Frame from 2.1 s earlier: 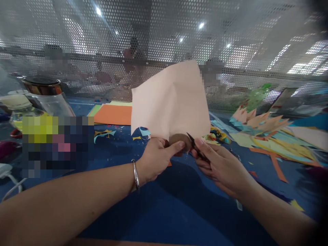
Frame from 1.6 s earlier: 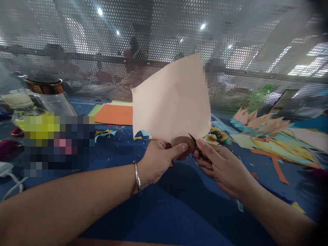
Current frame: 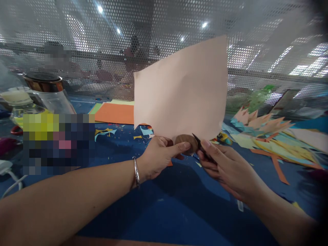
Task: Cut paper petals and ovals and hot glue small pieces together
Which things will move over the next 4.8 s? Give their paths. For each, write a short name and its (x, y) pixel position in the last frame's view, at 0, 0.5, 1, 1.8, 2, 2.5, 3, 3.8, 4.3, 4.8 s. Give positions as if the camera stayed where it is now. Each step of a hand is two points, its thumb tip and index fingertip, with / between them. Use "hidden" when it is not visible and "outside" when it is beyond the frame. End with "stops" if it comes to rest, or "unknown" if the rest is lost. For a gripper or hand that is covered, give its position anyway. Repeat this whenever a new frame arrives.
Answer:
pale pink paper sheet: (181, 94) (183, 94) (192, 99) (193, 131) (192, 132) (193, 133) (190, 129) (185, 126) stops
brown cardboard oval template: (187, 143) (186, 143) (184, 143) (182, 144) (182, 145) (182, 145) (182, 142) (182, 142) (180, 142) (179, 143)
left hand: (196, 144)/(190, 151) (196, 144)/(190, 152) (194, 144)/(187, 148) (191, 149)/(186, 149) (192, 150)/(183, 151) (193, 151)/(185, 143) (192, 149)/(186, 144) (192, 149)/(191, 146) (186, 150)/(190, 144) (185, 151)/(191, 144)
right hand: (200, 139)/(200, 159) (199, 140)/(201, 159) (198, 141)/(203, 161) (196, 144)/(203, 162) (196, 146)/(204, 164) (195, 145)/(204, 162) (197, 143)/(203, 160) (197, 144)/(204, 161) (196, 145)/(205, 162) (195, 146)/(204, 162)

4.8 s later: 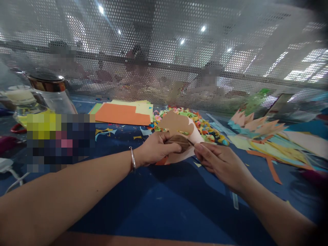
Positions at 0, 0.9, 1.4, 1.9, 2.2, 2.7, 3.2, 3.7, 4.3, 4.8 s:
small dark scissors: (193, 145) (192, 146) (193, 149) (192, 149) (193, 147) (195, 147) (202, 142) (196, 142) stops
brown cardboard oval template: (178, 143) (179, 146) (181, 148) (180, 150) (179, 149) (178, 148) (182, 141) (180, 139) (183, 143) (183, 144)
left hand: (184, 151)/(190, 145) (185, 154)/(190, 150) (184, 155)/(188, 153) (183, 158)/(189, 156) (180, 155)/(184, 156) (182, 160)/(185, 160) (191, 146)/(188, 145) (190, 141)/(187, 140) (193, 148)/(190, 148) (195, 148)/(191, 148)
right hand: (193, 146)/(202, 162) (193, 147)/(201, 163) (194, 147)/(200, 163) (192, 148)/(200, 164) (194, 146)/(199, 162) (184, 155)/(188, 156) (191, 147)/(192, 149) (197, 142)/(199, 157) (196, 144)/(201, 160) (196, 145)/(203, 161)

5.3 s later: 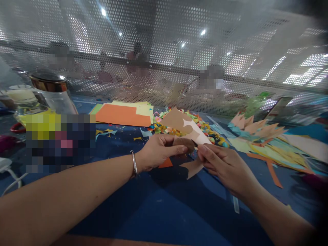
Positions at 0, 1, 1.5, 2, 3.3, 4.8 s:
pale pink paper sheet: (187, 126) (187, 127) (187, 129) (187, 133) (190, 135) (191, 142)
small dark scissors: (197, 146) (195, 147) (194, 148) (193, 150) (193, 151) (193, 153)
brown cardboard oval template: (183, 145) (181, 145) (182, 147) (182, 149) (184, 152) (183, 154)
left hand: (192, 150)/(190, 150) (189, 152)/(189, 150) (190, 154)/(190, 153) (193, 157)/(187, 157) (192, 160)/(184, 163) (189, 163)/(177, 161)
right hand: (198, 146)/(205, 163) (195, 149)/(204, 165) (195, 149)/(203, 166) (195, 150)/(203, 167) stops

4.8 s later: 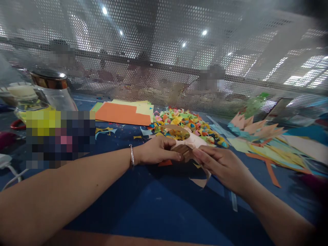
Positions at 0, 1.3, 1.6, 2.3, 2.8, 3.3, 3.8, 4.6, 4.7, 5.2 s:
pale pink paper sheet: (191, 140) (187, 137) (187, 137) (185, 139) (189, 139) (187, 138) (184, 136) (185, 135) (187, 136) (182, 138)
small dark scissors: (193, 152) (192, 152) (191, 152) (194, 148) (197, 147) (204, 149) (202, 156) (216, 148) (214, 150) (215, 150)
brown cardboard oval template: (182, 152) (181, 154) (181, 154) (176, 165) (179, 152) (180, 158) (183, 165) (174, 170) stops
left hand: (188, 161)/(176, 159) (188, 164)/(181, 161) (188, 164)/(180, 162) (182, 171)/(182, 165) (188, 155)/(183, 144) (192, 163)/(184, 145) (192, 170)/(182, 167) (196, 159)/(188, 156) (196, 143)/(191, 148) (172, 127)/(172, 132)
right hand: (193, 150)/(202, 167) (192, 152)/(202, 168) (192, 152)/(201, 167) (195, 149)/(204, 164) (196, 150)/(202, 162) (193, 154)/(195, 151) (195, 158)/(190, 149) (202, 147)/(202, 145) (201, 149)/(200, 145) (200, 149)/(200, 146)

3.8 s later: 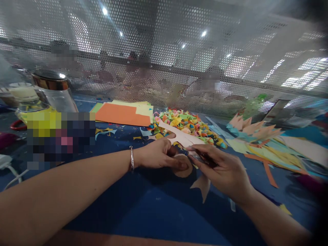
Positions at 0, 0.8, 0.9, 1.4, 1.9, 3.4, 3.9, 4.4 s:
pale pink paper sheet: (183, 137) (184, 136) (186, 137) (182, 139) (181, 119) hidden (152, 97) (147, 95)
small dark scissors: (201, 156) (215, 148) (213, 151) (214, 151) hidden (202, 130) (174, 151) (196, 140)
brown cardboard oval template: (182, 165) (174, 171) stops
small round cardboard template: hidden hidden hidden hidden (171, 149) hidden (170, 151) (183, 141)
left hand: (191, 170)/(182, 168) (195, 160)/(187, 156) (195, 144)/(190, 149) (171, 128)/(172, 133) (159, 118)/(164, 117) unknown
right hand: (194, 159)/(189, 150) (201, 148)/(201, 146) (200, 150)/(199, 146) (199, 150)/(199, 147) unknown

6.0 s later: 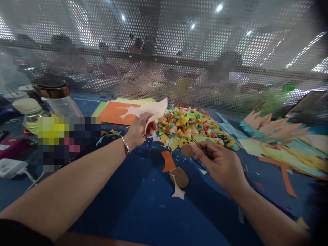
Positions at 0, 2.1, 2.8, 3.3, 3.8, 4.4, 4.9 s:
pale pink paper sheet: (150, 111) (137, 111) (137, 111) (140, 91) (182, 117) (168, 120) (168, 120)
small dark scissors: (200, 147) (212, 146) (209, 145) stops
small round cardboard template: (188, 150) (194, 147) stops
left hand: (152, 114)/(154, 122) (131, 111)/(117, 101) (136, 124)/(130, 117) (129, 99)/(132, 92) (161, 121)/(170, 108) (149, 125)/(146, 120) (143, 124)/(143, 112)
right hand: (194, 147)/(194, 152) (202, 143)/(203, 151) (200, 144)/(201, 150) stops

